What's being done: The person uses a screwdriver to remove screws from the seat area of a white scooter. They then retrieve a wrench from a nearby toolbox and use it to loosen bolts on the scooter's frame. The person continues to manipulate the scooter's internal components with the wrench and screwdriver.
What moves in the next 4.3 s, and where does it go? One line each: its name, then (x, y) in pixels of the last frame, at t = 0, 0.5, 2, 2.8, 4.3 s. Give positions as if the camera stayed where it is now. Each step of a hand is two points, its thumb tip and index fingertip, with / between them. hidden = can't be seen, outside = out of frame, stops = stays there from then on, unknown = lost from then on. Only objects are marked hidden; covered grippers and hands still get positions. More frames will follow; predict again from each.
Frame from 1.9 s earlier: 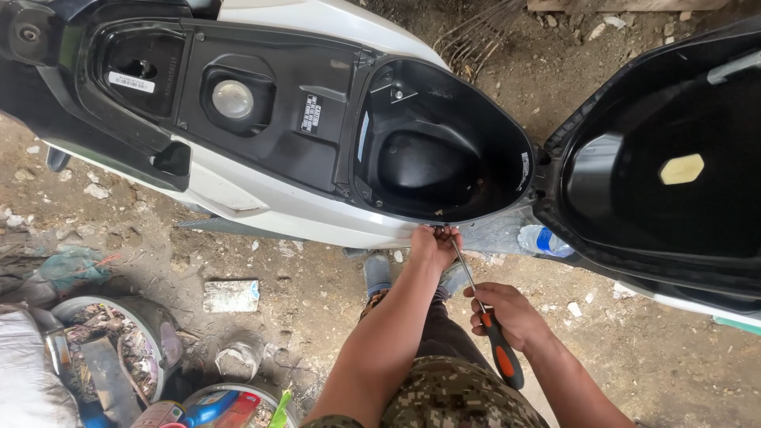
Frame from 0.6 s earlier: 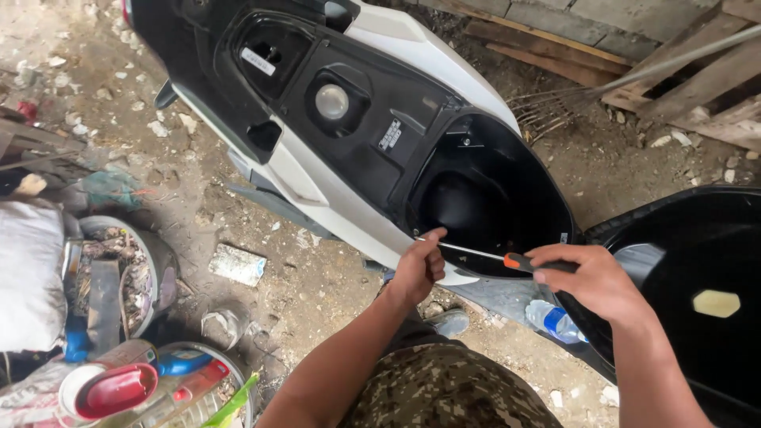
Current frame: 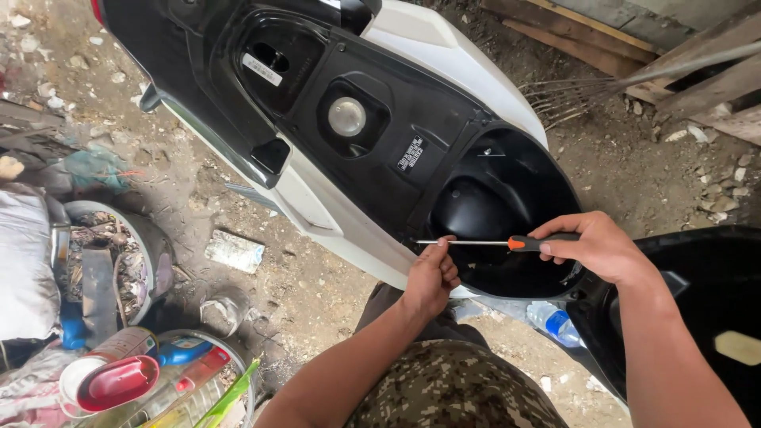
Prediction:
screwdriver with orange and black handle: (502, 244) (502, 240) (505, 213) (498, 204) (501, 194)
left hand: (442, 239)/(454, 238) (442, 237)/(454, 236) (456, 230)/(452, 229) (453, 234)/(442, 227) (457, 224)/(440, 225)
right hand: (543, 249)/(531, 240) (543, 244)/(531, 236) (557, 191)/(570, 177) (565, 175)/(551, 179) (545, 157)/(547, 148)

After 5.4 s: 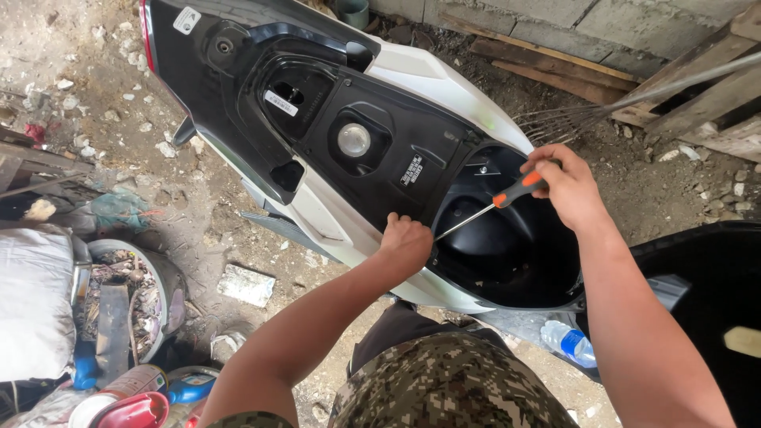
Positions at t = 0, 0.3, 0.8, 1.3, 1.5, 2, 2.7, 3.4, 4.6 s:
screwdriver with orange and black handle: (497, 203) (501, 203) (499, 205) (499, 212) (502, 214) (559, 236) (494, 215) (494, 212) (505, 209)
left hand: (423, 253)/(415, 246) (430, 257)/(418, 252) (425, 257)/(415, 256) (421, 257)/(418, 254) (416, 254)/(415, 251) (443, 227)/(446, 226) (474, 162)/(484, 160) (472, 161)/(482, 160) (496, 164)/(494, 179)
right hand: (539, 162)/(528, 158) (542, 175)/(533, 161) (537, 189)/(532, 167) (539, 202)/(532, 188) (531, 186)/(536, 191) (575, 277)/(563, 248) (505, 249)/(506, 228) (505, 230)/(490, 218) (518, 241)/(518, 228)

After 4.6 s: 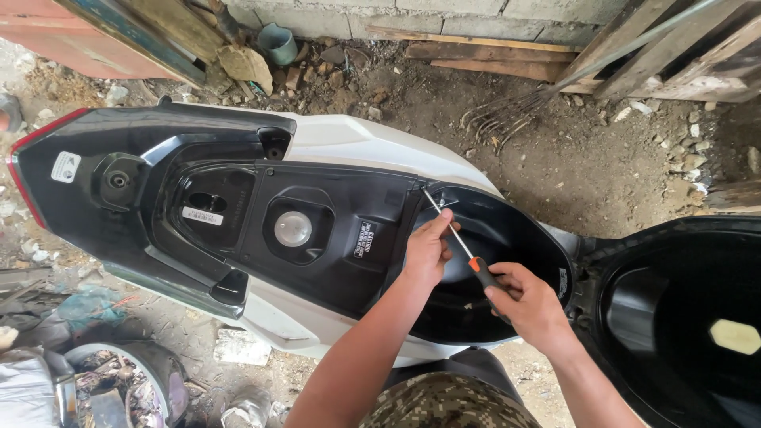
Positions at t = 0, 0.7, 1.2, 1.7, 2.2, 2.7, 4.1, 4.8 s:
left hand: (449, 209)/(452, 221) (445, 210)/(451, 217) (445, 209)/(450, 214) (449, 207)/(452, 213) (427, 210)/(447, 210) (384, 219)/(429, 218) (421, 182)/(430, 179) (424, 196)/(436, 181)
right hand: (490, 291)/(487, 273) (478, 254)/(479, 247) (463, 248)/(465, 251) (464, 246)/(461, 243) (458, 244)/(452, 240) (459, 238)/(455, 235) (452, 243)/(452, 236) (450, 243)/(455, 240)

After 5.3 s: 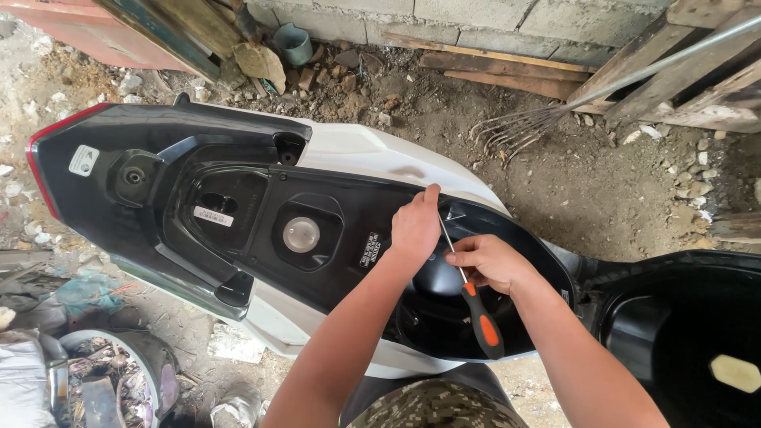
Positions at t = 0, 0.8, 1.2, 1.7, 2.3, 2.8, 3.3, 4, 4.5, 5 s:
screwdriver with orange and black handle: (465, 278) (465, 278) (474, 277) (472, 279) (482, 294) (507, 336) (467, 264) (343, 174) (333, 173) (296, 157)
small dark screws: hidden hidden hidden hidden hidden (434, 218) (373, 287) hidden hidden hidden
left hand: (425, 212)/(435, 191) (428, 207)/(429, 186) (429, 209)/(430, 189) (428, 208)/(432, 192) (433, 213)/(432, 209) (449, 220)/(448, 222) (371, 277)/(375, 269) (312, 171)/(324, 165) (311, 174)/(323, 170) (307, 171)/(313, 163)
right hand: (447, 260)/(450, 257) (451, 253)/(447, 255) (451, 253)/(455, 253) (451, 259)/(456, 251) (461, 273)/(465, 267) (491, 340)/(494, 356) (504, 297)/(491, 264) (373, 178)/(364, 165) (356, 179)/(360, 170) (307, 166)/(314, 123)

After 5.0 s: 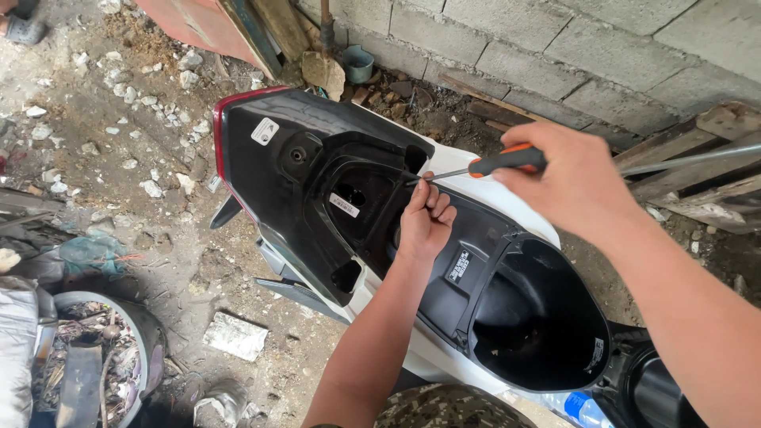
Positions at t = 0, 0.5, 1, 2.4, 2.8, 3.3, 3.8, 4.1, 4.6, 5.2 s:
screwdriver with orange and black handle: (479, 169) (466, 174) (467, 163) (464, 158) (469, 157) (463, 161) (464, 155) (465, 158) (476, 160) (484, 166)
left hand: (423, 181)/(430, 176) (381, 204)/(384, 195) (384, 210)/(387, 205) (440, 174)/(439, 172) (446, 177)/(448, 167) (443, 181)/(439, 171) (452, 178)/(450, 165) (447, 180)/(442, 166) (384, 169)/(393, 186) (375, 172)/(403, 190)
right hand: (495, 178)/(500, 145) (487, 187)/(487, 168) (511, 177)/(505, 123) (479, 142)/(499, 110) (486, 133)/(507, 120) (485, 140)/(491, 110) (495, 156)/(495, 110) (486, 125)/(499, 108) (513, 151)/(516, 114) (514, 159)/(537, 134)

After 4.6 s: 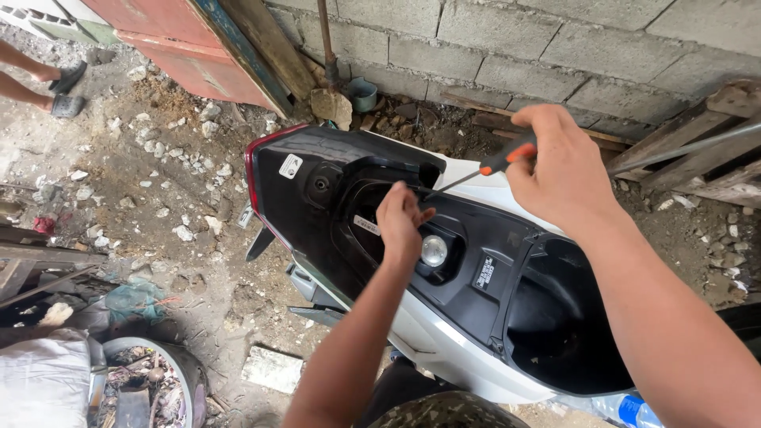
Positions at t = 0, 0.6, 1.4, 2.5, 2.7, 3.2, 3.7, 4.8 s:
screwdriver with orange and black handle: (487, 168) (497, 173) (500, 175) (502, 172) (505, 176) (506, 180) (509, 176) (527, 206)
left hand: (402, 187)/(412, 202) (394, 191)/(422, 205) (394, 194)/(416, 212) (395, 192)/(417, 211) (396, 193)/(417, 213) (396, 193)/(418, 214) (398, 194)/(420, 215) (428, 217)/(428, 205)
right hand: (521, 155)/(519, 122) (524, 163)/(542, 137) (545, 162)/(549, 130) (558, 176)/(544, 143) (550, 158)/(548, 150) (548, 160)/(556, 144) (557, 172)/(549, 156) (578, 202)/(573, 199)

